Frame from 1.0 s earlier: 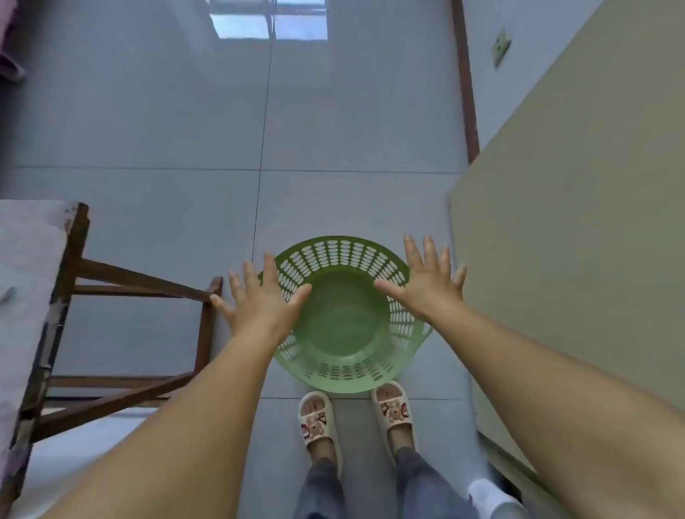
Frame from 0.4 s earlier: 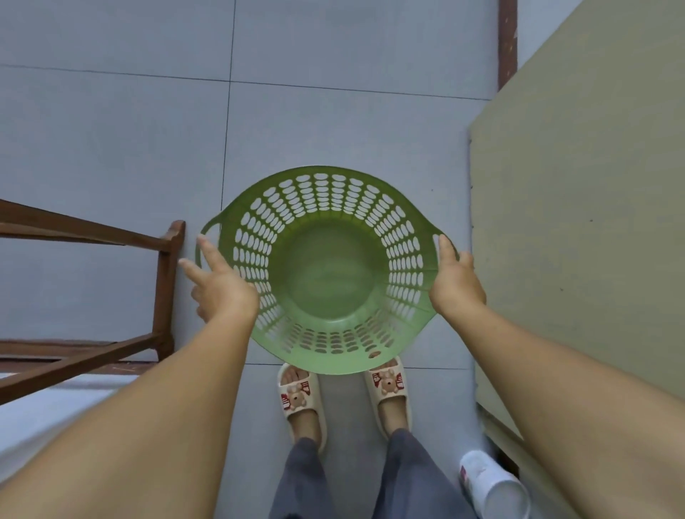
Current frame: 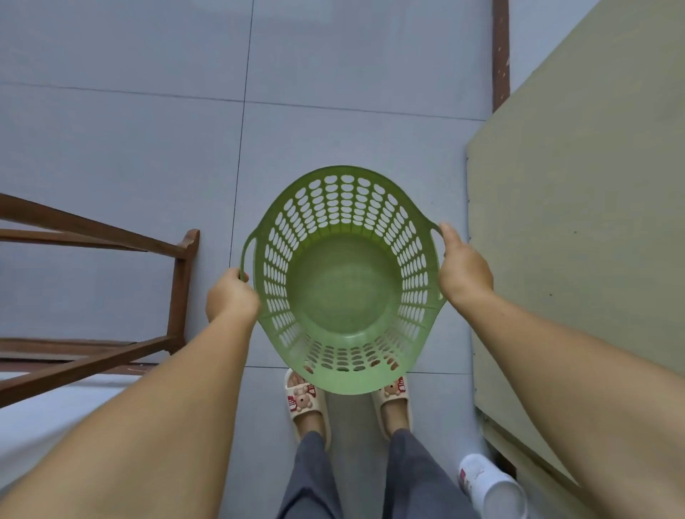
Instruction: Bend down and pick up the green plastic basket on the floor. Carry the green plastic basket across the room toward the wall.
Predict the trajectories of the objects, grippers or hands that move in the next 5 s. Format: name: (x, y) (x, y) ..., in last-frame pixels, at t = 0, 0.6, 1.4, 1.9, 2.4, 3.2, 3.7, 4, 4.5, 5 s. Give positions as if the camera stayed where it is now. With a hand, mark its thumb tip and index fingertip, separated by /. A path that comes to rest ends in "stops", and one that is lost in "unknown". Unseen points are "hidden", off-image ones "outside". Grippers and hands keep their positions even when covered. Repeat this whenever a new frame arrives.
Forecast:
green plastic basket: (344, 279) (251, 93) outside outside outside outside outside outside outside outside
left hand: (234, 290)/(244, 281) outside outside outside outside outside outside outside outside outside
right hand: (459, 259)/(445, 222) (657, 16)/outside outside outside outside outside outside outside outside outside

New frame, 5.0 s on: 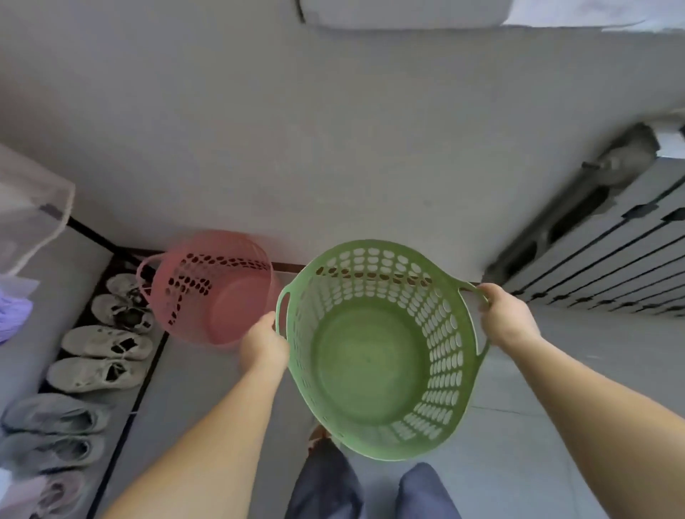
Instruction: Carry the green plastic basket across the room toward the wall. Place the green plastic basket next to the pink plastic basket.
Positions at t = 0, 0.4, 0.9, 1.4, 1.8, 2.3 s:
green plastic basket: (377, 349) (351, 302) (340, 294) (338, 291) stops
left hand: (269, 337)/(276, 313) (278, 293)/(282, 285) (272, 294)/(273, 294) (265, 289)/(265, 291) (268, 288)/(268, 289) (285, 288)/(258, 267)
right hand: (491, 311)/(475, 287) (433, 296)/(427, 276) (415, 295)/(409, 278) (420, 288)/(419, 286) (422, 290)/(421, 287) (392, 280)/(418, 264)

